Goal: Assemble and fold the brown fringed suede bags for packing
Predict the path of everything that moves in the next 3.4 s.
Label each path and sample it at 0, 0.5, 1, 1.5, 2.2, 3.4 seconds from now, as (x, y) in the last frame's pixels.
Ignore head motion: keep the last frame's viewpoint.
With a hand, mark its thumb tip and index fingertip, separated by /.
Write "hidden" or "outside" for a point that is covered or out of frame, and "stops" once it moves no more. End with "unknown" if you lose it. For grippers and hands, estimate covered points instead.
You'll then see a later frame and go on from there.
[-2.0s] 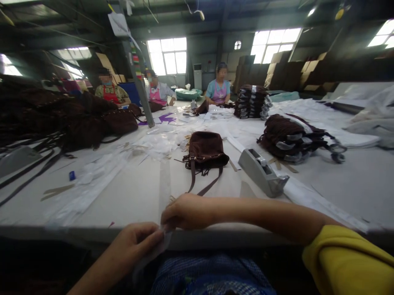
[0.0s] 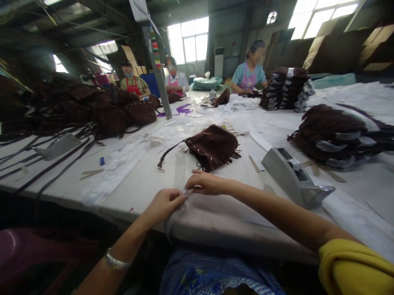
clear plastic strap sleeve: (175, 213) (162, 215) (171, 211) (174, 208) (180, 205) (172, 219)
left hand: (187, 197)/(182, 206) (184, 190)/(178, 200) (196, 182)/(190, 191) (202, 173)/(196, 183) (210, 167)/(207, 175) (201, 195)/(198, 201)
right hand: (191, 192)/(188, 192) (205, 174)/(198, 173) (211, 169)/(208, 172) (209, 167)/(208, 171) (207, 174)/(199, 167) (198, 198)/(192, 195)

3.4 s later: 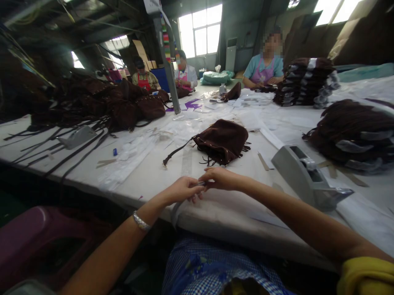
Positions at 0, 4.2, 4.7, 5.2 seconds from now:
brown fringed suede bag with long strap: (222, 141) (206, 146) (220, 143) (222, 141)
clear plastic strap sleeve: (179, 209) (172, 196) (184, 194) (189, 196)
left hand: (207, 188)/(203, 194) (93, 201)/(98, 198) (33, 219)/(42, 214) (163, 178)/(168, 181)

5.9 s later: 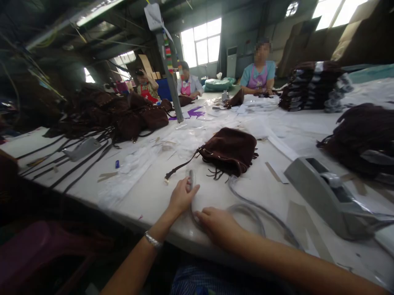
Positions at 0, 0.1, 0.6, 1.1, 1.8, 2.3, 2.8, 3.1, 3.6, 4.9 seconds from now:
clear plastic strap sleeve: (246, 211) (246, 209) (250, 212) (240, 233) (242, 258) (237, 276) (246, 282) (250, 289) outside outside
left hand: (194, 186)/(191, 177) (194, 189)/(192, 178) (191, 188)/(193, 188) (178, 194)/(178, 188) (186, 194)/(190, 193) (193, 193)/(196, 190) (203, 192)/(207, 192) (206, 193)/(210, 193) (189, 198)/(189, 192) (211, 195)/(210, 197)
right hand: (204, 223)/(197, 220) (200, 225)/(196, 220) (202, 222)/(196, 217) (224, 207)/(216, 203) (212, 190)/(211, 190) (223, 195)/(222, 195) (227, 189)/(215, 189) (216, 202)/(211, 199) (212, 206)/(212, 204) (223, 197)/(215, 199)

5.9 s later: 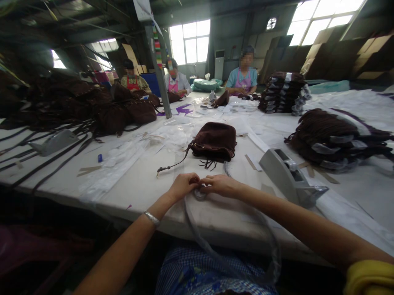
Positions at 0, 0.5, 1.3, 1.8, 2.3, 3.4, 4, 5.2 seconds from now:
clear plastic strap sleeve: (237, 270) (232, 268) (220, 259) (212, 248) (202, 230) (200, 208) (200, 196) (204, 186)
right hand: (205, 190)/(200, 187) (200, 193)/(201, 194) (200, 194)/(196, 192) (202, 192)/(204, 193) (210, 192)/(205, 192) (199, 199)/(198, 194) (201, 198)/(200, 193) (206, 192)/(206, 190)

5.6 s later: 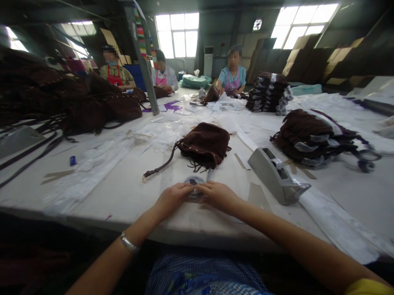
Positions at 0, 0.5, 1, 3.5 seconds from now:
clear plastic strap sleeve: (195, 186) (194, 180) (193, 164) (199, 169)
left hand: (188, 195)/(196, 188) (183, 183)/(185, 180) (194, 173)/(195, 179) (199, 178)/(195, 172)
right hand: (200, 198)/(195, 189) (197, 189)/(196, 183) (197, 178)/(193, 168) (200, 175)/(201, 178)

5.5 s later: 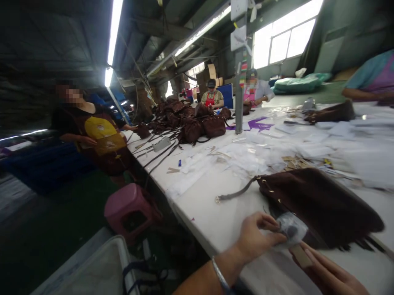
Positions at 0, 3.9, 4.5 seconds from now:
brown fringed suede bag with long strap: (320, 206) (308, 202) (311, 196)
clear plastic strap sleeve: (292, 229) (291, 226) (307, 226)
left hand: (289, 239)/(277, 223) (285, 238)/(285, 227) (300, 235)/(295, 222)

